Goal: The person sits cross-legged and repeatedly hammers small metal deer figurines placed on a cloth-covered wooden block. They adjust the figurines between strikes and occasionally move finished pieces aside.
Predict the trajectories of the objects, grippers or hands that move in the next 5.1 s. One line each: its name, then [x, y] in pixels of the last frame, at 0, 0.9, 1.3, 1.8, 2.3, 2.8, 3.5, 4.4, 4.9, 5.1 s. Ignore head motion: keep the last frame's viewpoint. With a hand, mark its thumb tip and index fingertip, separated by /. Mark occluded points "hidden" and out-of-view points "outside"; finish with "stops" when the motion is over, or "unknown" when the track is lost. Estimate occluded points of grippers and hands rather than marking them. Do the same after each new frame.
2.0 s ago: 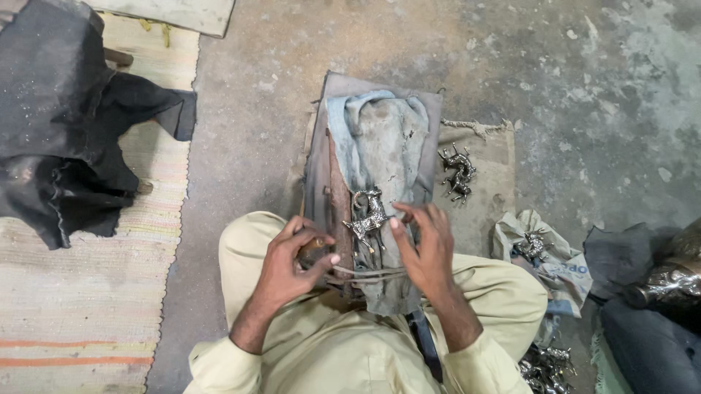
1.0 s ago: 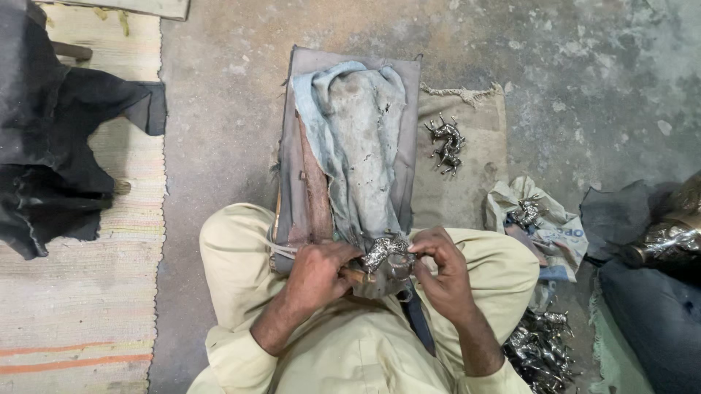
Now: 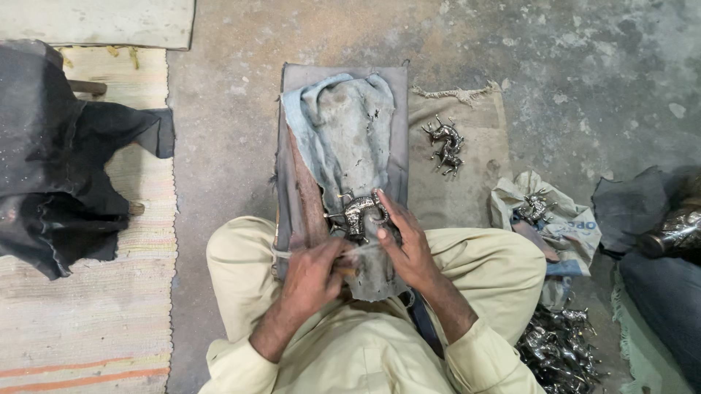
silver metal deer figurine: [359, 210] [354, 209] [338, 204] [325, 212] [331, 214] [346, 218] [360, 223] [382, 219] [385, 218] [378, 221]
grey elastic strap: [361, 251] [312, 211] [311, 210] [298, 218] [303, 222] [316, 226] [376, 224] stops
dark wooden mallet stick: [427, 326] [427, 326] [427, 326] [427, 326] [427, 326] [427, 326] [418, 326] [442, 275] [459, 231] [420, 200]
small brown-handled chisel: [343, 270] hidden hidden hidden hidden [254, 201] [297, 219] [362, 230] [344, 223] [356, 230]
left hand: [339, 266]/[347, 247] [251, 196]/[248, 187] [301, 188]/[304, 183] [280, 192]/[282, 184] [287, 205]/[290, 196] [252, 197]/[252, 186] [305, 230]/[311, 214] [382, 259]/[364, 207] [351, 233]/[348, 214] [365, 260]/[358, 220]
right hand: [379, 228]/[382, 193] [352, 241]/[383, 194] [326, 237]/[362, 186] [310, 245]/[344, 196] [320, 249]/[352, 202] [366, 239]/[372, 205] [400, 305]/[412, 277] [441, 267]/[429, 261] [436, 237]/[437, 227] [395, 225]/[409, 209]

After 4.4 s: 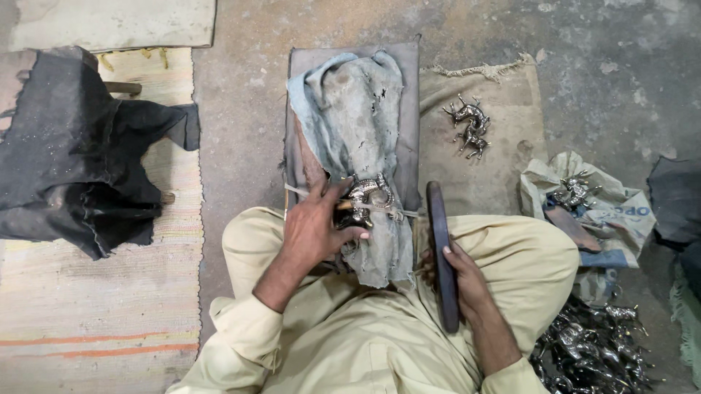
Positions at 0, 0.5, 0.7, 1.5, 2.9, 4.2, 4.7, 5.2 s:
silver metal deer figurine: [366, 193] [370, 192] [365, 196] [364, 189] [366, 177] [373, 176] stops
dark wooden mallet stick: [442, 257] [453, 205] [400, 168] [404, 166] [387, 150] [458, 190] [495, 206] [550, 172]
small brown-handled chisel: [343, 205] [325, 197] [337, 205] [314, 205] [299, 182] [334, 158] [418, 163] [436, 174]
left hand: [366, 236]/[345, 180] [332, 208]/[330, 187] [348, 237]/[340, 193] [341, 232]/[316, 185] [318, 184]/[299, 173] [346, 175]/[344, 160] [418, 185]/[409, 159] [424, 195]/[429, 170]
right hand: [444, 249]/[433, 243] [431, 214]/[435, 203] [380, 199]/[398, 182] [384, 175]/[385, 166] [372, 162]/[382, 168] [444, 195]/[435, 188] [482, 219]/[475, 203] [533, 189]/[536, 152]

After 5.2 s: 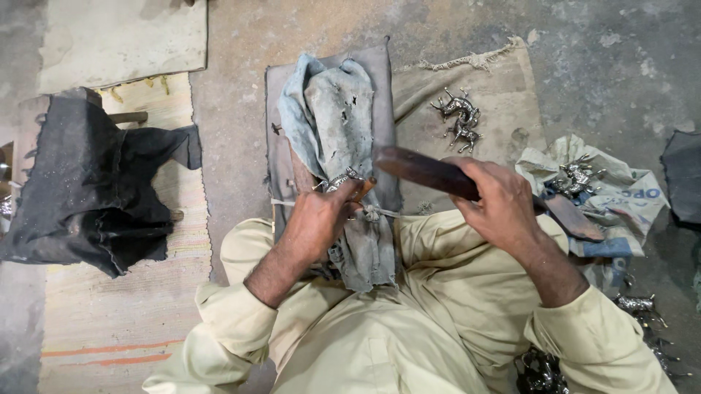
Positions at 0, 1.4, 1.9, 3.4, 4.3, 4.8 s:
dark wooden mallet stick: [460, 183] [435, 171] [410, 183] [344, 220] [345, 231] [363, 222]
small brown-handled chisel: [364, 189] [330, 198] [318, 206] [286, 232] [283, 236] [242, 217]
left hand: [354, 210]/[356, 187] [335, 215]/[327, 192] [321, 222]/[317, 201] [278, 244]/[278, 227] [271, 251]/[273, 232] [258, 224]/[247, 211]
right hand: [455, 198]/[450, 163] [435, 189]/[438, 163] [415, 193]/[408, 166] [367, 216]/[351, 194] [355, 232]/[342, 211] [371, 231]/[358, 205]

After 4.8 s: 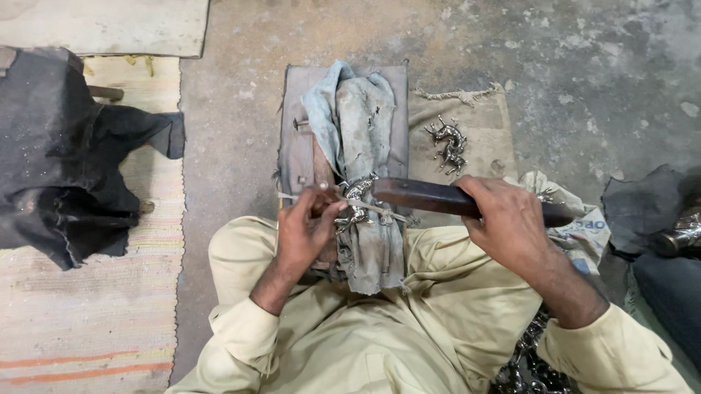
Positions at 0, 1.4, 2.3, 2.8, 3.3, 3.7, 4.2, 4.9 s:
silver metal deer figurine: [357, 192] [357, 192] [357, 192] [357, 192] [357, 192] [352, 193] [343, 192] [334, 196]
grey elastic strap: [359, 204] [359, 204] [359, 204] [359, 204] [313, 153] [238, 150] [270, 178] [281, 197]
dark wooden mallet stick: [473, 202] [481, 167] [470, 176] [474, 186] [406, 313] stops
small brown-handled chisel: [324, 194] [378, 181] [366, 200] [301, 172] [295, 188] [291, 201] [285, 216] [275, 223]
left hand: [340, 203]/[331, 188] [376, 198]/[371, 181] [349, 209]/[364, 192] [309, 179]/[305, 168] [288, 177]/[282, 153] [232, 164]/[237, 161] [285, 221]/[295, 194] [280, 224]/[273, 216]
right hand: [465, 215]/[459, 189] [479, 169]/[468, 147] [467, 170]/[462, 150] [465, 187]/[468, 166] [403, 232]/[411, 216] [305, 223]/[342, 184] [307, 231]/[329, 190] [319, 233]/[334, 188]

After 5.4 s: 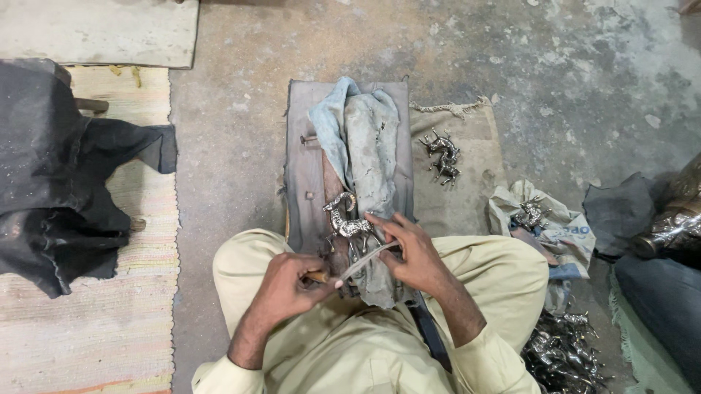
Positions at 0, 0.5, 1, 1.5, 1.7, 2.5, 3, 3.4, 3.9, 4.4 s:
grey elastic strap: [365, 259] [364, 243] [322, 235] [331, 236] [328, 234] [339, 231] [366, 231] stops
dark wooden mallet stick: [432, 336] [432, 336] [432, 336] [432, 336] [432, 336] [432, 336] [432, 336] [437, 297] [470, 260] [429, 165]
small brown-handled chisel: [318, 277] [312, 248] [250, 221] hidden hidden hidden [268, 199] [296, 207] [311, 197] [327, 207]
left hand: [335, 286]/[325, 278] [320, 248]/[315, 237] [259, 218]/[255, 207] [315, 204]/[319, 199] [305, 201]/[305, 194] [297, 184]/[286, 171] [282, 201]/[276, 188] [307, 213]/[306, 205] [323, 215]/[319, 194] [327, 222]/[322, 198]
right hand: [380, 257]/[367, 213] [378, 249]/[381, 221] [381, 245]/[388, 223] [370, 242]/[376, 220] [363, 239]/[369, 218] [374, 228]/[381, 207] [441, 225]/[441, 217] [417, 295]/[423, 267] [455, 264]/[444, 257] [417, 186]/[416, 158]

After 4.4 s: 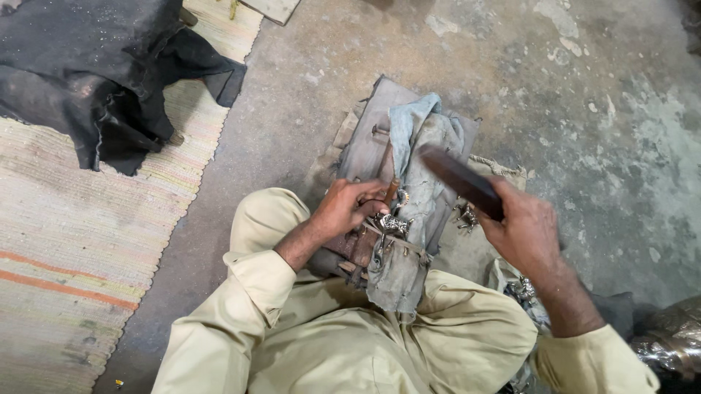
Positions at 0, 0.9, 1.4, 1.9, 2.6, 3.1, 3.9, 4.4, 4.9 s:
dark wooden mallet stick: [491, 198] [468, 166] [448, 148] [459, 141] [448, 156] [457, 166] [451, 175] [471, 205] [480, 219]
small brown-handled chisel: [391, 195] [371, 188] [368, 189] [366, 183] [363, 195] [365, 201] [368, 211] [369, 224] hidden
left hand: [386, 207]/[389, 185] [369, 199]/[372, 182] [366, 202]/[367, 178] [366, 200]/[362, 181] [362, 206]/[361, 185] [365, 211]/[363, 193] [363, 218]/[365, 203] [364, 226]/[370, 212] [371, 233]/[371, 221]
right hand: [479, 210]/[487, 186] [471, 178]/[456, 156] [460, 167]/[446, 148] [463, 160]/[456, 138] [454, 169]/[447, 147] [464, 174]/[450, 156] [459, 183]/[455, 167] [465, 203]/[455, 183] [469, 214]/[462, 196]

